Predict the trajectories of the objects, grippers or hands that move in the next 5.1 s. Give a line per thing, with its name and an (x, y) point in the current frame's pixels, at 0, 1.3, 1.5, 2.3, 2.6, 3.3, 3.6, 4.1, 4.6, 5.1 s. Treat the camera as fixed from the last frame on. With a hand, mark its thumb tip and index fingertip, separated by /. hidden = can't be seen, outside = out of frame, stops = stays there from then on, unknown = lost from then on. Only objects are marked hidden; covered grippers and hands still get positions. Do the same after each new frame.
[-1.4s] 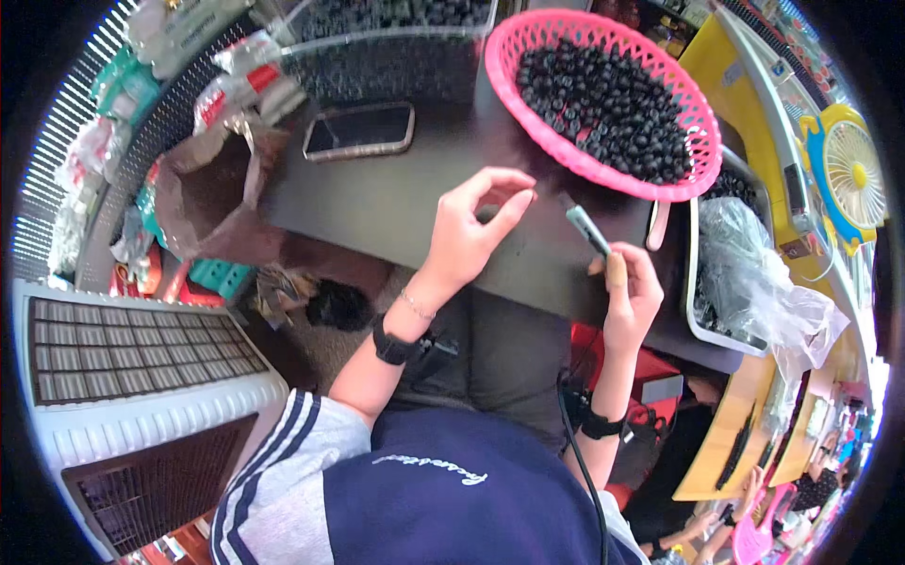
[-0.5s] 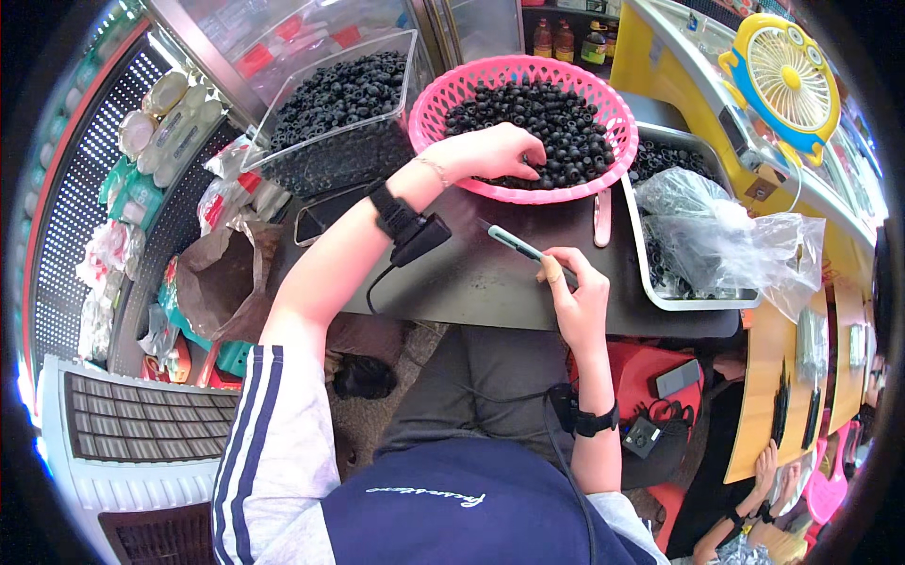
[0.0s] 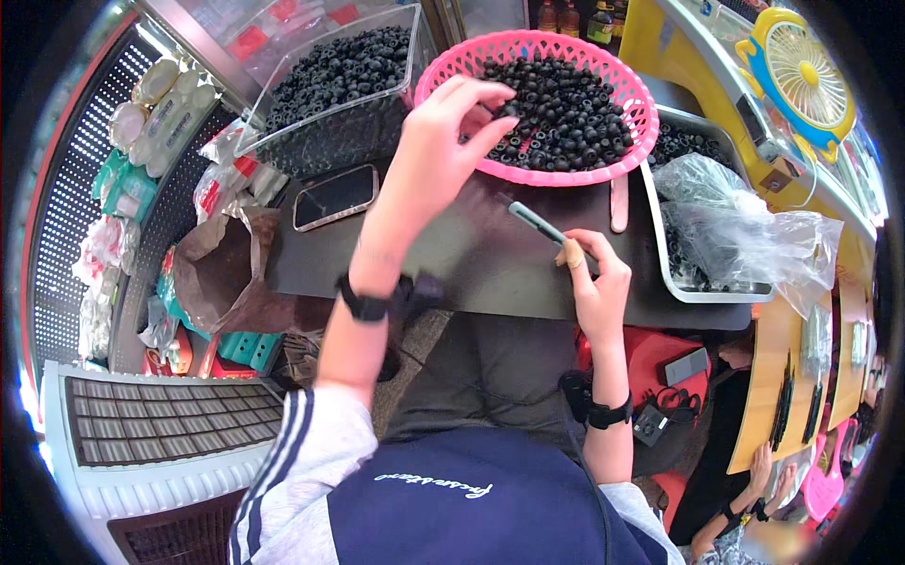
light blue utility knife: (540, 226) (542, 239) (542, 240) (539, 242) (538, 242) (536, 241) (532, 246) stops
small black plastic cap: (506, 110) (479, 220) (482, 223) (482, 229) (480, 231) stops
left hand: (507, 124)/(508, 96) (484, 228)/(479, 208) (484, 233)/(477, 209) (485, 237)/(481, 216) (484, 236)/(481, 217) (491, 243)/(476, 214) (495, 249)/(488, 215) (496, 251)/(488, 221) (498, 255)/(489, 229) (494, 251)/(481, 222)

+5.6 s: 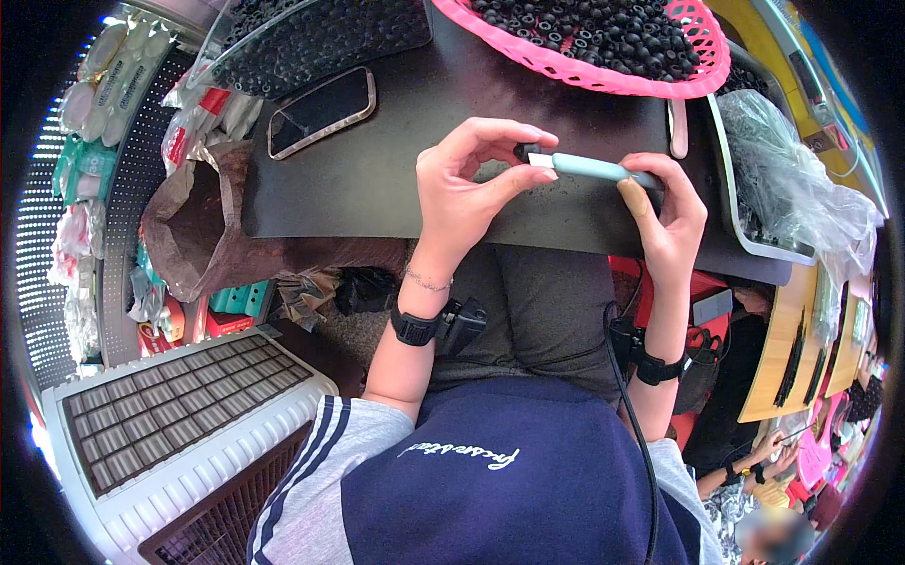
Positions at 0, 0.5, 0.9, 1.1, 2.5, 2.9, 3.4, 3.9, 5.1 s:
light blue utility knife: (591, 168) (592, 167) (593, 166) (601, 160) (586, 173) (591, 164) (589, 169) (570, 168) (588, 142)
left hand: (542, 168)/(532, 132) (542, 168)/(532, 137) (541, 166)/(526, 129) (539, 165)/(520, 124) (541, 167)/(536, 130) (522, 136)/(527, 129) outside (599, 28)/(615, 5) (520, 125)/(511, 89)

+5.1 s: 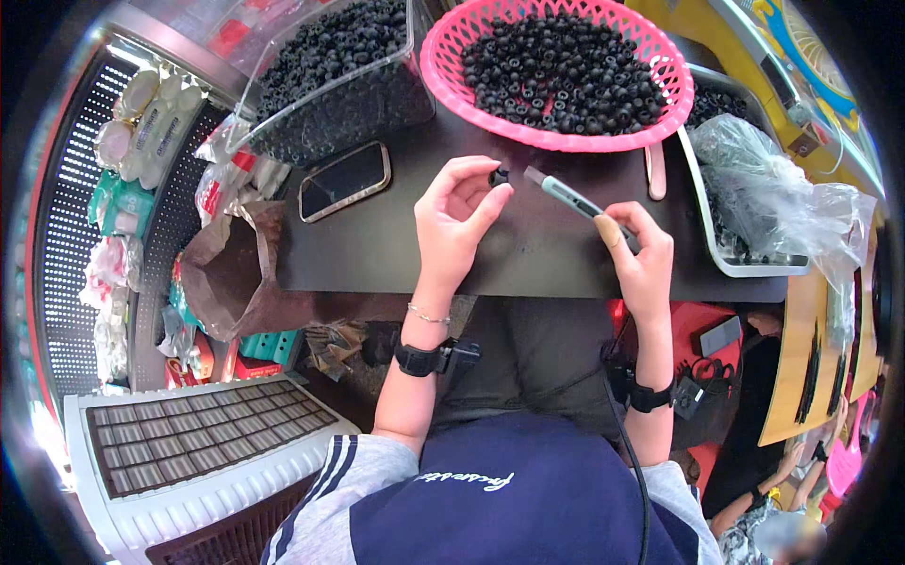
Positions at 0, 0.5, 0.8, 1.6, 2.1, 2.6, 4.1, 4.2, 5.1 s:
light blue utility knife: (571, 199) (573, 212) (567, 223) (572, 215) (570, 218) (568, 218) (574, 212) stops
small black plastic cap: (499, 177) (525, 198) (523, 199) (524, 203) (521, 207) (519, 198) (514, 204) stops
left hand: (507, 193)/(499, 162) (526, 212)/(523, 183) (522, 209)/(523, 183) (528, 215)/(527, 183) (525, 217)/(525, 194) (521, 210)/(520, 180) (520, 213)/(519, 186) (519, 212)/(519, 183) (528, 220)/(520, 189)
right hand: (600, 222)/(608, 216) (596, 226)/(605, 231) (592, 229)/(601, 238) (597, 225)/(608, 229) (596, 227)/(606, 230) (597, 230)/(606, 216) stops

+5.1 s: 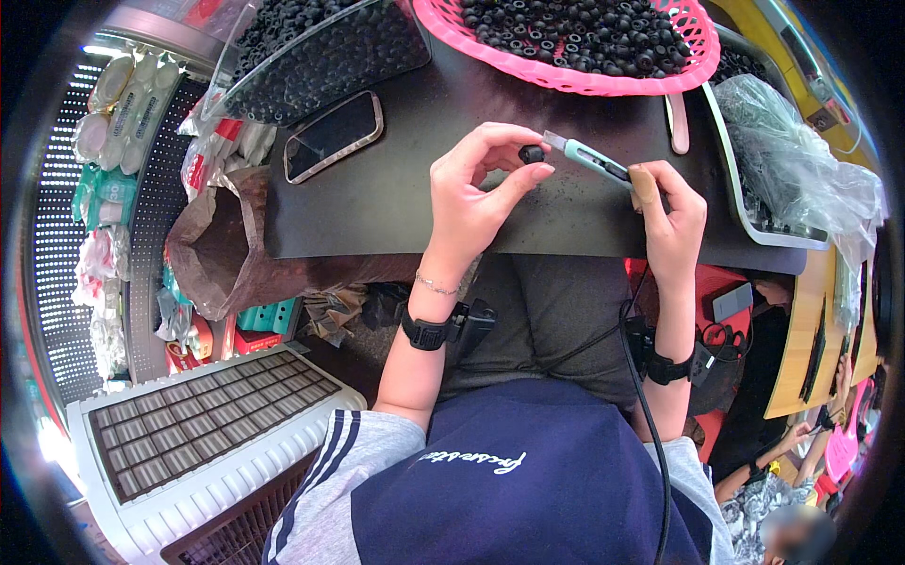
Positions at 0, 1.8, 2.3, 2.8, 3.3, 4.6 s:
light blue utility knife: (598, 162) (598, 159) (589, 169) (600, 156) (592, 156) (617, 149)
left hand: (542, 168)/(532, 133) (534, 163)/(527, 136) (536, 168)/(530, 143) (531, 156)/(532, 142) (518, 144)/(525, 148) (556, 163)/(541, 133)

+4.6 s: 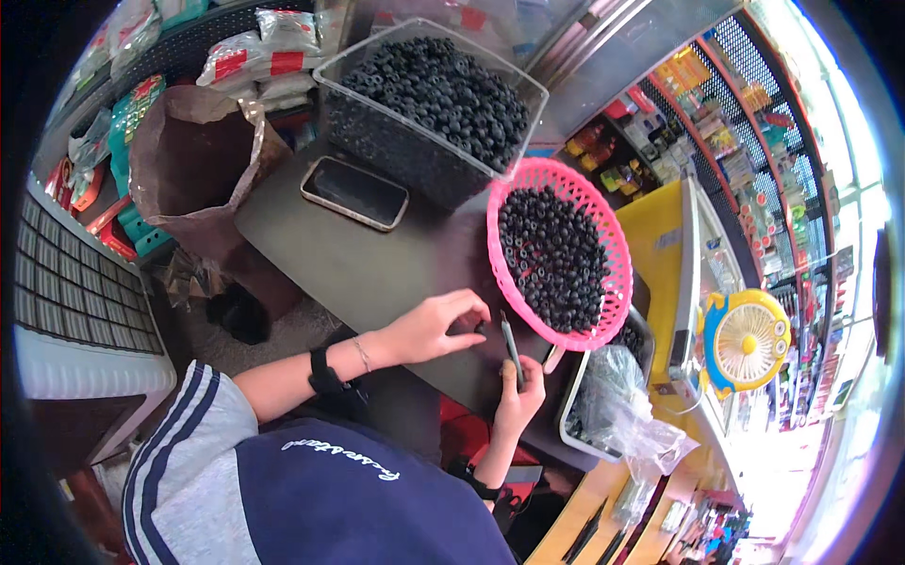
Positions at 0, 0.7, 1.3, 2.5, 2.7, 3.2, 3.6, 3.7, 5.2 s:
left hand: (479, 341)/(484, 319) (519, 159)/(529, 135) (538, 316)/(542, 310) (477, 329)/(477, 309) (477, 337)/(473, 314) (473, 339)/(479, 316) (474, 340)/(478, 322) (474, 340)/(477, 322) (471, 329)/(477, 318)

